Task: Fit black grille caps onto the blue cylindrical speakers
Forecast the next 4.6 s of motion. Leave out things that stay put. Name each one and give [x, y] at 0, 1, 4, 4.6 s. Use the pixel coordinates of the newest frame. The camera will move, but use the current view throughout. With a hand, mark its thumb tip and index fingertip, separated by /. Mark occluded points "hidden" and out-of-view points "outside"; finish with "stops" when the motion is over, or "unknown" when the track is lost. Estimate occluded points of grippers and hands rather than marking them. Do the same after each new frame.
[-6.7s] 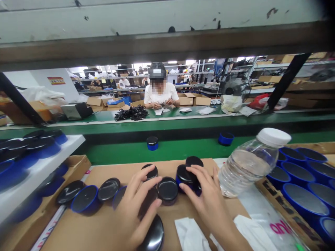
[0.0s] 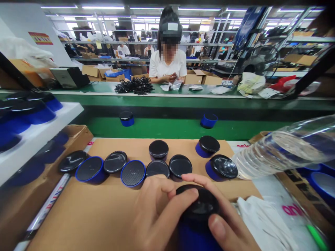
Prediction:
blue speaker with glossy black cap: [198, 216] [199, 211] [197, 229] hidden
left hand: [184, 201]/[199, 197] [183, 219]/[197, 186] [189, 222]/[197, 210] [136, 205]/[148, 205]
right hand: [210, 218]/[187, 179] [202, 216]/[197, 174] unknown

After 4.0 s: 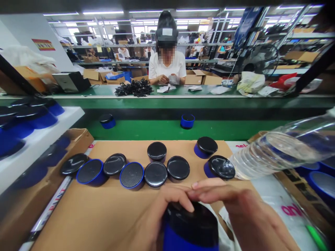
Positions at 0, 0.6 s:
left hand: [183, 223]/[191, 210] [127, 205]/[140, 205]

